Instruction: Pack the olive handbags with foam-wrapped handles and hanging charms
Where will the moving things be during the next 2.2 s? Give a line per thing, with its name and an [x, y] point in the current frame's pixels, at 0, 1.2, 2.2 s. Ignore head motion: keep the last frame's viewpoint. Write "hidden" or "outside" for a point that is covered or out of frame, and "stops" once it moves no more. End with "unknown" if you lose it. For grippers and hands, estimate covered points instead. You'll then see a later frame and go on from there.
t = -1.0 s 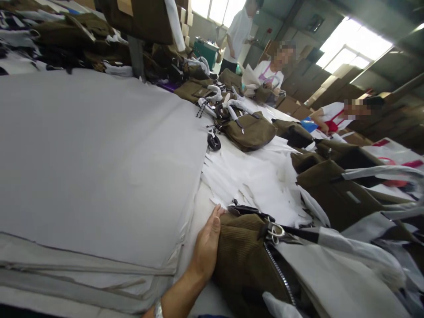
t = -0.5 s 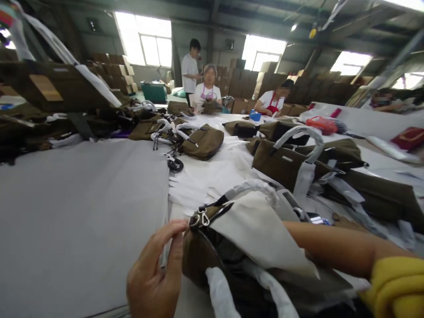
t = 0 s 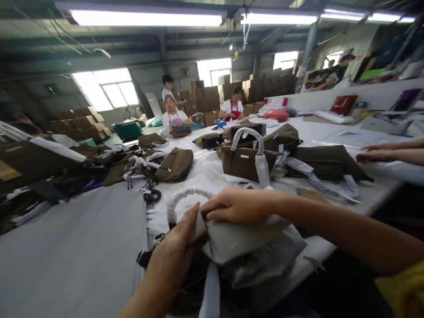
olive handbag with foam-wrapped handles: [199, 274] hidden [218, 269]
crumpled grey-white stuffing paper: [248, 243] [246, 224] [222, 210]

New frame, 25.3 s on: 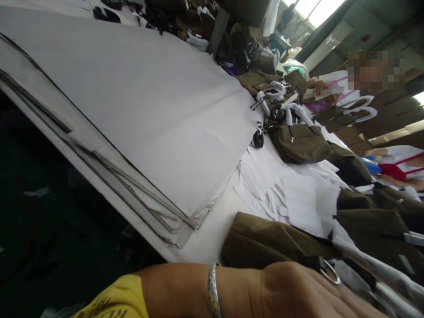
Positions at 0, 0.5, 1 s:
olive handbag with foam-wrapped handles: hidden [358, 316] outside

